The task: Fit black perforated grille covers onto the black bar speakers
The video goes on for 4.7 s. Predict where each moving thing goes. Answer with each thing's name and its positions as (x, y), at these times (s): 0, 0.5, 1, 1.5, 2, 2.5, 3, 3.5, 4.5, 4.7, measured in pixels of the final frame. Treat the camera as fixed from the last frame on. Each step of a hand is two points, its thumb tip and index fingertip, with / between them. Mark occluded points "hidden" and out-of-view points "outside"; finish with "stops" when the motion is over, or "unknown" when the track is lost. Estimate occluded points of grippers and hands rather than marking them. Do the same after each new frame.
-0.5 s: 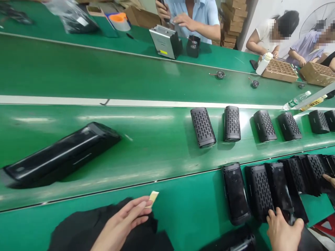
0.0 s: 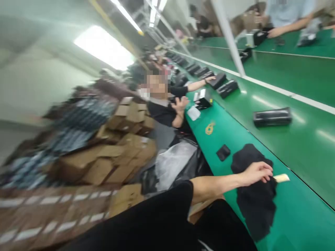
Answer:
black perforated grille cover: hidden (237, 142) (228, 136) (243, 151) (255, 167) (253, 166) (257, 168) (254, 174) (256, 190) (256, 191)
black mesh fabric sheet: hidden hidden hidden hidden hidden (263, 214) (259, 172) (257, 176) (260, 192) (260, 194)
left hand: (272, 167)/(267, 167) (226, 133)/(229, 131) (222, 131)/(223, 130) (238, 143)/(240, 141) (246, 162)/(248, 153) (247, 195)/(249, 194) (254, 161)/(257, 155) (249, 160)/(253, 156) (246, 169)/(254, 165) (246, 171)/(255, 165)

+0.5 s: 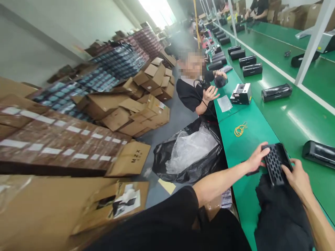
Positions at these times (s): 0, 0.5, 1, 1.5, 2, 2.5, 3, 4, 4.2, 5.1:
black perforated grille cover: (277, 164) (264, 150) (287, 182) (296, 207) (295, 206) (295, 207) (300, 220) outside stops
black mesh fabric sheet: hidden hidden hidden hidden outside (293, 211) (298, 221) outside outside outside
left hand: (271, 150)/(268, 145) (258, 141)/(258, 139) (278, 166)/(279, 163) (281, 192)/(284, 181) (285, 243)/(284, 239) (291, 195)/(296, 189) (297, 198)/(296, 192) (305, 219)/(307, 212) (304, 222)/(308, 213) (301, 223)/(312, 215)
right hand: (280, 158)/(285, 155) (274, 149)/(274, 146) (305, 191)/(311, 189) outside outside (311, 228)/(322, 236) (326, 242)/(326, 248) outside outside outside

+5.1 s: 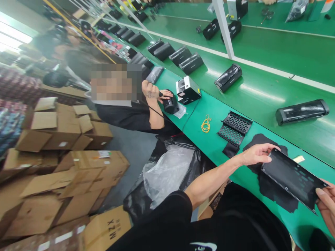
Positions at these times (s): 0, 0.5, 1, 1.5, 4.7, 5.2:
black bar speaker: hidden hidden hidden outside outside (322, 123)
black perforated grille cover: (292, 178) (293, 178) (286, 173) (277, 169) hidden hidden
black mesh fabric sheet: (292, 178) (293, 179) (286, 174) (276, 170) hidden hidden
left hand: (275, 163)/(281, 152) (274, 162)/(280, 151) (273, 160)/(277, 149) (280, 147)/(286, 174) (297, 140)/outside (278, 120)/(294, 98)
right hand: (317, 188)/(317, 183) (317, 188)/(317, 183) (313, 184)/(315, 182) (310, 167)/(302, 166) unknown

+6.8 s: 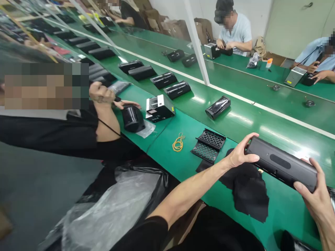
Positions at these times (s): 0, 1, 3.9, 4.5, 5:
black bar speaker: (282, 164) (270, 181) hidden hidden hidden
black perforated grille cover: hidden hidden (256, 182) (265, 191) (262, 190)
black mesh fabric sheet: hidden hidden (272, 197) (267, 197) (262, 192)
left hand: (259, 161)/(258, 136) (258, 164)/(255, 156) (246, 167)/(244, 166) (250, 168)/(247, 167) (250, 173)/(251, 168)
right hand: (292, 182)/(309, 161) (286, 187)/(285, 182) (274, 192)/(277, 193) (279, 196)/(285, 200) (272, 199)/(278, 204)

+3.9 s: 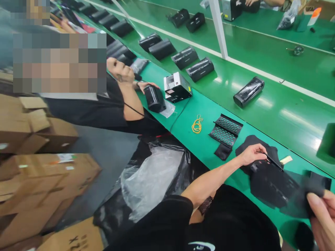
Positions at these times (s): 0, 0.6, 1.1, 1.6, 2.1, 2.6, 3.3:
black perforated grille cover: (277, 174) (288, 185) (284, 184) (283, 183) (283, 182) (283, 183) (281, 178)
black mesh fabric sheet: (298, 195) (288, 190) (284, 185) (283, 184) (283, 183) (283, 183) (281, 178)
left hand: (268, 157)/(264, 154) (275, 161)/(268, 156) (273, 165)/(272, 159) (273, 166)/(274, 158) (269, 170)/(276, 157) (267, 167)/(275, 158) (269, 158)/(272, 153)
right hand: (305, 194)/(304, 191) (304, 193)/(308, 196) (295, 194)/(300, 198) (296, 197)/(304, 200) (297, 198)/(302, 199) (298, 195)/(302, 201) (302, 192)/(300, 196)

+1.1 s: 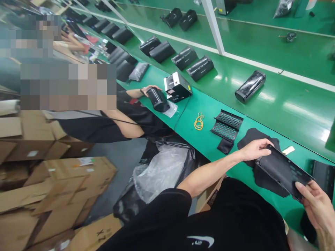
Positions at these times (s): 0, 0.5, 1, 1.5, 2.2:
black perforated grille cover: (285, 172) (284, 172) (285, 171) (284, 171) (282, 166)
black mesh fabric sheet: (285, 174) (284, 172) (285, 172) (284, 172) (282, 167)
left hand: (273, 154)/(273, 149) (273, 155)/(275, 148) (270, 159)/(277, 147) (268, 157)/(276, 148) (269, 148)/(273, 143)
right hand: (296, 182)/(303, 186) (297, 185)/(306, 187) (299, 185)/(305, 187) (299, 182)/(304, 189) (303, 179)/(302, 183)

